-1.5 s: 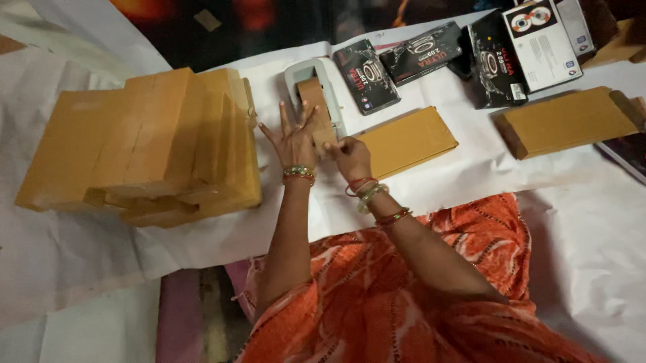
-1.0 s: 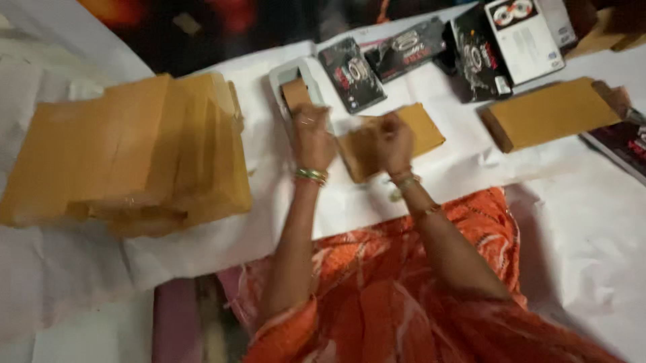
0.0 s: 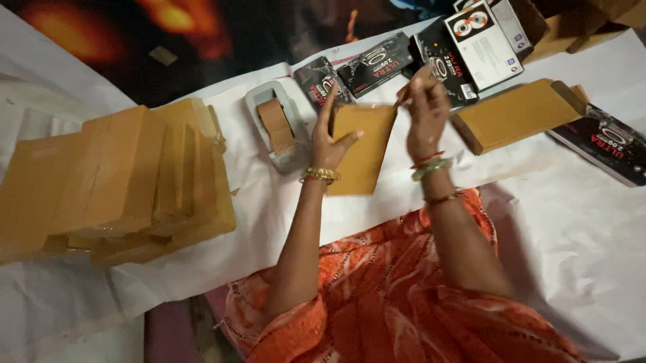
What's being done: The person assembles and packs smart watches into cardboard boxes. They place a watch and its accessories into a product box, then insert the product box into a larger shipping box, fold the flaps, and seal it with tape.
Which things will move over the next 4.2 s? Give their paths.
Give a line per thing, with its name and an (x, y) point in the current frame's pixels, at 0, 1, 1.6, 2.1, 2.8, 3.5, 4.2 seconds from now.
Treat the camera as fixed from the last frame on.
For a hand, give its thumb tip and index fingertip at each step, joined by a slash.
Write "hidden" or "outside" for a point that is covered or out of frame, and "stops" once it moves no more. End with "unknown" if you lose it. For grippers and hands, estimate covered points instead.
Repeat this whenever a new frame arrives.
brown cardboard shipping box: (359, 148) (328, 141) (331, 149) (334, 147) (337, 145) stops
strip of brown tape: (404, 94) (342, 124) (330, 119) (337, 119) (338, 117) (336, 120) (343, 126)
left hand: (361, 139)/(333, 95) (320, 133)/(329, 102) (328, 134)/(330, 106) (341, 127)/(335, 111) (336, 116)/(331, 113) (314, 111)/(315, 104) (340, 135)/(331, 125)
right hand: (417, 83)/(413, 90) (355, 131)/(357, 124) (341, 116)/(339, 109) (346, 129)/(340, 93) (347, 130)/(351, 112) (358, 102)/(348, 93) (349, 147)/(356, 111)

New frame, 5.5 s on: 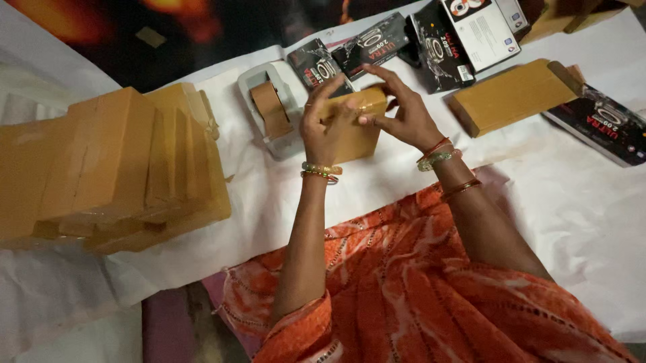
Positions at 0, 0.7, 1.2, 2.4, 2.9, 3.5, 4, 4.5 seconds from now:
brown cardboard shipping box: (353, 126) (357, 130) (388, 133) (374, 132) (442, 130) outside (620, 218) (620, 218)
black Ultra smart watch box: (601, 123) (601, 123) (601, 123) (601, 123) (601, 123) (601, 123) (608, 123) outside
left hand: (347, 105)/(339, 88) (354, 110)/(347, 92) (341, 133)/(333, 116) (357, 138)/(323, 125) (375, 140)/(363, 128) (344, 142)/(340, 135) (346, 143)/(344, 137) (349, 143)/(344, 139)
right hand: (365, 125)/(372, 74) (361, 109)/(357, 95) (345, 178)/(343, 152) (398, 124)/(420, 96) (473, 110)/(492, 89) (611, 162)/outside (582, 155)/(621, 95) (588, 117)/outside

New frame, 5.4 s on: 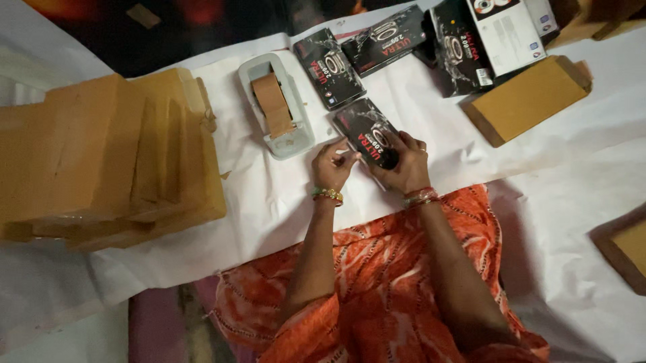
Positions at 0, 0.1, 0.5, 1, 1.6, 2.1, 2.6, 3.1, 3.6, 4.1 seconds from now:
black Ultra smart watch box: (369, 135) (369, 138) (373, 139) (379, 133) (393, 126) (390, 107) (406, 92) (422, 88) (366, 120) (354, 129)
left hand: (358, 154)/(346, 138) (359, 155)/(347, 138) (356, 155)/(346, 138) (347, 152)/(328, 129) (349, 143)/(354, 147) (377, 155)/(358, 118) (376, 159)/(362, 108) (385, 152)/(378, 98) (361, 139)/(356, 119) (340, 136)/(343, 125)
right hand: (372, 167)/(389, 130) (373, 163)/(388, 132) (399, 142)/(398, 130) (442, 114)/(435, 115) (459, 107)/(434, 106) (452, 111)/(423, 107) (475, 119)/(451, 107) (491, 120)/(467, 96) (393, 147)/(390, 108) (372, 175)/(370, 126)

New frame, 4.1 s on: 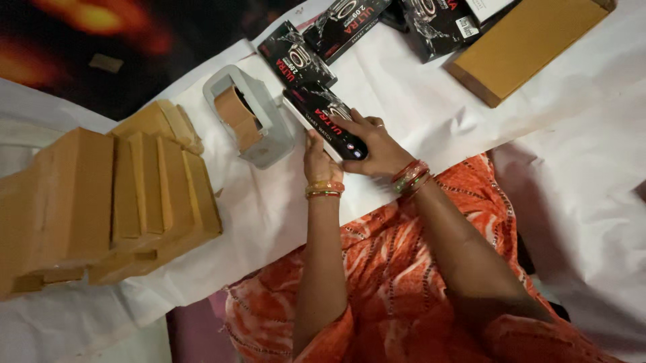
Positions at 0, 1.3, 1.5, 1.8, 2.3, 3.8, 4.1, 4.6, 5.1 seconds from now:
brown cardboard shipping box: (530, 44) (540, 34) (550, 31) (487, 57) (419, 106) (399, 112) stops
black Ultra smart watch box: (325, 121) (344, 132) (346, 132) (344, 134) (356, 116) (540, 132) (525, 137) (446, 141) (405, 140)
left hand: (313, 131)/(316, 118) (334, 133)/(331, 131) (338, 133)/(335, 134) (333, 136)/(331, 132) (347, 120)/(344, 119) (453, 153)/(445, 117) (449, 150)/(443, 109) (412, 106)/(407, 102) (365, 108)/(384, 95)
right hand: (346, 169)/(335, 116) (453, 80)/(527, 52) (473, 64)/(557, 42) (432, 100)/(484, 74) (388, 149)/(394, 119) (602, 136)/(625, 118) (557, 154)/(592, 138) (481, 192)/(500, 150) (397, 189)/(418, 141)

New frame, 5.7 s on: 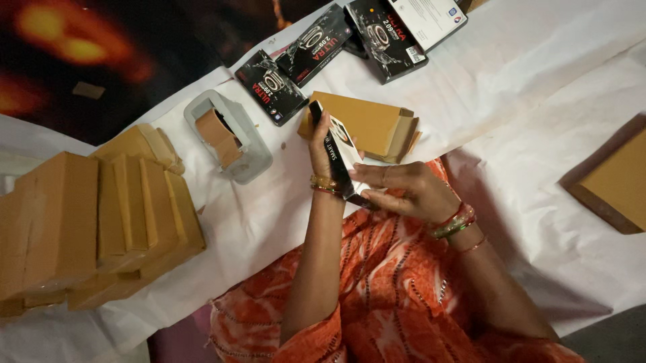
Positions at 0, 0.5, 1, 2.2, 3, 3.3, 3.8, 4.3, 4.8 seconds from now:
black Ultra smart watch box: (341, 154) (345, 151) (338, 134) (352, 114) (343, 111) (343, 108) (344, 109) (343, 110) (450, 107)
left hand: (322, 112)/(340, 116) (326, 113)/(339, 118) (340, 131)/(342, 124) (344, 151)/(346, 150) (342, 151)/(341, 150) (342, 152)/(341, 148) (342, 157)/(341, 152) (346, 142)/(345, 143) (370, 157)/(394, 119)
right hand: (370, 196)/(356, 178) (369, 190)/(362, 173) (358, 174)/(354, 161) (360, 154)/(360, 138) (360, 154)/(350, 143) (353, 152)/(352, 141) (352, 152)/(356, 146) (352, 161)/(353, 134) (476, 119)/(498, 111)

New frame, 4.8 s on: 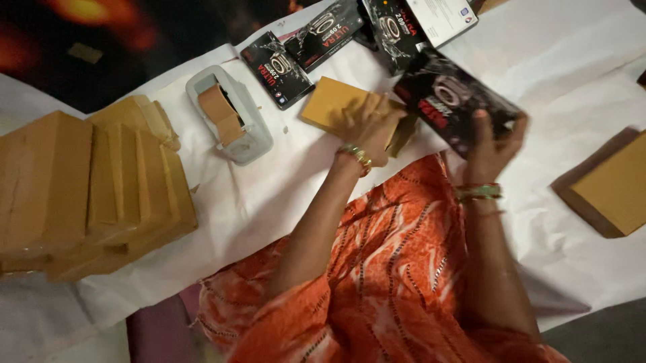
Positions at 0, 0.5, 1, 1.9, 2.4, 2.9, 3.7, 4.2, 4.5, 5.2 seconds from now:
brown cardboard shipping box: (355, 114) (353, 101) (339, 108) (352, 89) (349, 95) (349, 101) (342, 103) (337, 108) stops
black Ultra smart watch box: (456, 101) (511, 74) (362, 57) (339, 59) (348, 55) (356, 47) (343, 72) hidden hidden hidden
left hand: (374, 148)/(400, 111) (389, 119)/(352, 51) (343, 97)/(321, 76) (377, 86)/(295, 51) (377, 90)/(286, 46) (369, 108)/(312, 81) (328, 87)/(312, 74) (317, 89)/(297, 69) (313, 95)/(313, 86) (329, 93)/(314, 81)
right hand: (481, 113)/(501, 107) (561, 101)/(585, 82) (416, 59)/outside (389, 58)/(392, 16) (398, 52)/(403, 8) (351, 62)/(346, 22) (379, 54)/(372, 43) (363, 64)/(358, 58) (370, 82)/(352, 73) (332, 93)/(349, 75)

